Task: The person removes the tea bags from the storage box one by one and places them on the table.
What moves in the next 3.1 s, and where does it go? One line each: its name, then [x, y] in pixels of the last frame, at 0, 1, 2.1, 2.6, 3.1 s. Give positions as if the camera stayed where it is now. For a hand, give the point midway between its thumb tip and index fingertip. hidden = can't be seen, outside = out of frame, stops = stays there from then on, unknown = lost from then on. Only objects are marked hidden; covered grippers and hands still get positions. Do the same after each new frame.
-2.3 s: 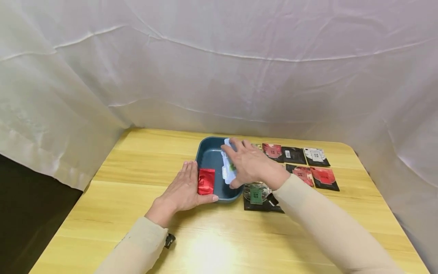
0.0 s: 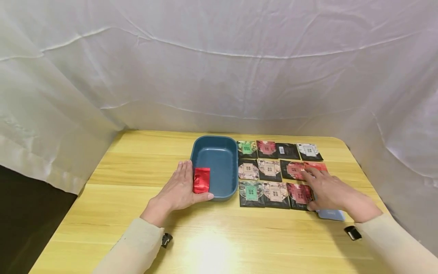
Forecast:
light blue tea packet: [328, 210] [326, 200] stops
right hand: [301, 189] [200, 178] [215, 173] [212, 174] unknown

